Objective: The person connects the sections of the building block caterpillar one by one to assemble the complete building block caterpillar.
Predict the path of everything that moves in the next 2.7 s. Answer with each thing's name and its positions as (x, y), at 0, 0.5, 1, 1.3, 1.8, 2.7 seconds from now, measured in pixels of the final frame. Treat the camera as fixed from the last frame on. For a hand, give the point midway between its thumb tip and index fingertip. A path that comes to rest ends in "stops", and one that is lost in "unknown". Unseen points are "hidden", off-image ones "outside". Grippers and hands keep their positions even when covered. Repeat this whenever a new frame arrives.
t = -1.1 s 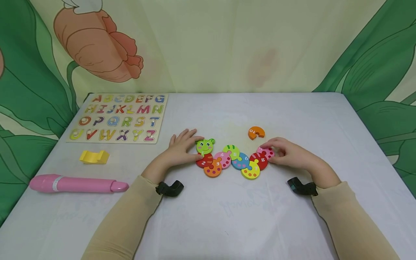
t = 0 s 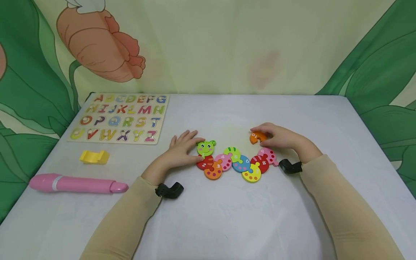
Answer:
orange caterpillar tail block: (258, 136) (266, 136) (274, 149) (278, 152) (280, 159) (279, 162)
right hand: (258, 138) (263, 139) (272, 148) (275, 149) (275, 157) (279, 163)

